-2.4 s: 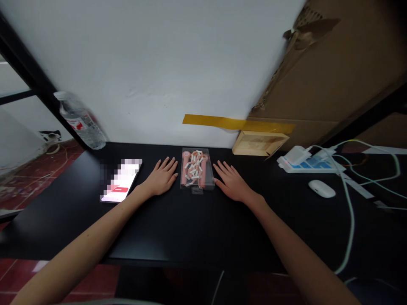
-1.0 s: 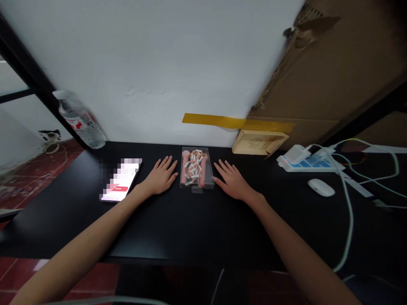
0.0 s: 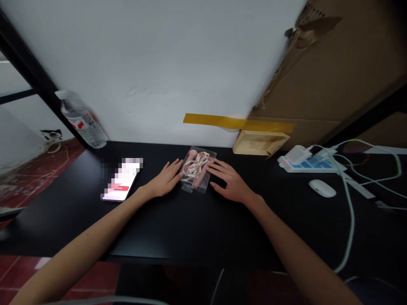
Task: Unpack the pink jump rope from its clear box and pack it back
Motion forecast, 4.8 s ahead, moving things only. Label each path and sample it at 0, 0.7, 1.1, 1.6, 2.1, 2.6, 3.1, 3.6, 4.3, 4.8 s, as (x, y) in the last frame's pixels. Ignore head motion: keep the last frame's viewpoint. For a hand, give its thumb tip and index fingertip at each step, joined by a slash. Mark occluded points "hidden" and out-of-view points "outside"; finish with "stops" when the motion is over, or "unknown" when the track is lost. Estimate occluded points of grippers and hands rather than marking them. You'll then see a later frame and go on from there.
left hand: (182, 173)/(187, 162) (184, 178)/(187, 162) (185, 180)/(185, 158) (181, 174)/(185, 159) (179, 173)/(184, 159) (179, 174)/(184, 160) (179, 174)/(185, 160) (181, 176)/(184, 161) (193, 177)/(193, 155) (195, 182)/(194, 157)
right hand: (211, 183)/(204, 168) (215, 174)/(212, 162) (213, 178)/(210, 166) (211, 182)/(210, 159) (212, 180)/(206, 165) (212, 184)/(207, 164) (212, 184)/(208, 163) (220, 175)/(220, 159) (215, 185)/(213, 162) (220, 178)/(214, 167)

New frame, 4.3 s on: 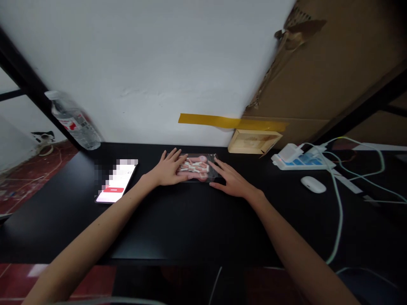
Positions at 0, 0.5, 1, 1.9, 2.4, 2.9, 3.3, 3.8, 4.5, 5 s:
clear plastic box: (193, 168) (193, 168) (191, 169) (191, 171) (191, 171) (190, 172) (191, 171) (190, 170) (177, 156) (195, 151)
pink jump rope: (193, 168) (193, 168) (189, 168) (192, 171) (208, 172) (206, 172) (210, 174) (219, 172) (225, 167) (210, 177)
left hand: (189, 176)/(188, 155) (191, 182)/(190, 157) (186, 182)/(186, 157) (187, 185)/(187, 158) (186, 185)/(187, 158) (183, 186)/(186, 159) (184, 186)/(186, 159) (183, 183)/(183, 157) (175, 162)/(176, 152) (195, 154)/(194, 147)
right hand: (210, 184)/(208, 161) (215, 177)/(209, 166) (217, 174)/(209, 166) (211, 171)/(207, 170) (227, 175)/(227, 175) (216, 189)/(211, 161) (218, 184)/(212, 167) (224, 183)/(219, 161) (218, 176)/(218, 161) (207, 187)/(202, 169)

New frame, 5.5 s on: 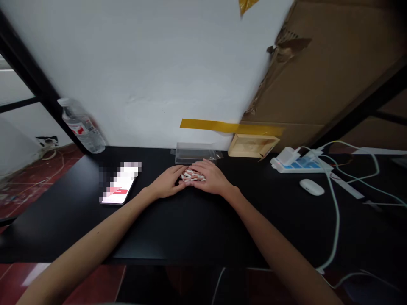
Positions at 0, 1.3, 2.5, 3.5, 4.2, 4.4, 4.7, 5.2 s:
pink jump rope: (196, 176) (199, 180) (190, 170) (194, 178) (191, 175) (192, 177) (191, 178) (194, 175)
left hand: (187, 182)/(190, 168) (194, 193)/(198, 171) (197, 181)/(202, 179) (193, 173)/(209, 180) (189, 166)/(207, 174) (191, 169)/(209, 179) (193, 175)/(202, 175) (193, 174)/(206, 177)
right hand: (191, 182)/(188, 168) (203, 191)/(199, 170) (183, 148)/(171, 150) (196, 149)/(181, 150) (192, 154)/(184, 151) (190, 158)/(182, 153) (186, 160)/(176, 154) (190, 156)/(182, 152)

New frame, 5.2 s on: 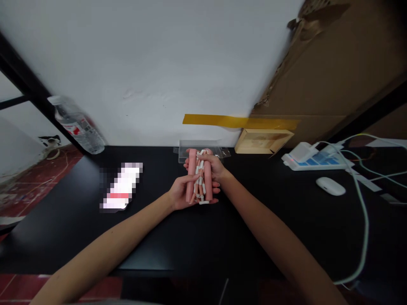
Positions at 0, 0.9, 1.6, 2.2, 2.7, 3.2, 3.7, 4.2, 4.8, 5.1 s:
pink jump rope: (200, 176) (201, 177) (200, 178) (199, 177) (195, 174) (199, 175) (200, 184) (204, 186) stops
left hand: (199, 176)/(213, 180) (202, 182)/(218, 182) (202, 182)/(217, 183) (199, 177)/(216, 179) (201, 179)/(209, 178) (204, 191)/(195, 170) (202, 196)/(201, 171) (209, 200)/(206, 171) (197, 195)/(195, 171) (198, 185)/(197, 163)
right hand: (195, 156)/(185, 151) (206, 142)/(183, 156) (204, 142)/(182, 156) unknown

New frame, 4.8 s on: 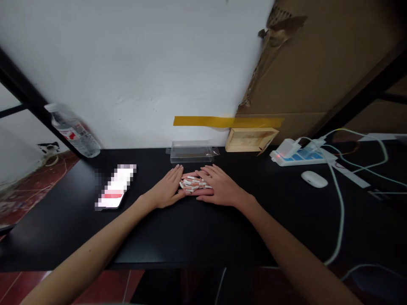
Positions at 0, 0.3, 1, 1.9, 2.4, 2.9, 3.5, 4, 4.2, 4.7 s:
clear plastic box: (191, 152) (191, 152) (179, 163) (179, 168) (180, 174) (182, 175) (185, 174) (190, 175) (188, 175) (184, 174)
pink jump rope: (196, 183) (198, 184) (217, 173) (216, 172) (212, 172) (209, 174) (204, 175) (204, 175) (203, 175) (195, 172)
left hand: (188, 193)/(187, 170) (188, 183)/(187, 162) (172, 169)/(172, 160) (177, 186)/(175, 160) (175, 192)/(178, 165) (177, 190)/(180, 165) (182, 189)/(182, 165) (187, 191)/(188, 167) (184, 190)/(186, 166) (179, 189)/(183, 165)
right hand: (197, 199)/(194, 174) (196, 198)/(192, 176) (214, 184)/(214, 166) (217, 183)/(216, 161) (212, 182)/(210, 163) (212, 184)/(208, 165) (216, 164)/(211, 155) (221, 162)/(214, 151) (224, 184)/(220, 159) (212, 183)/(207, 161)

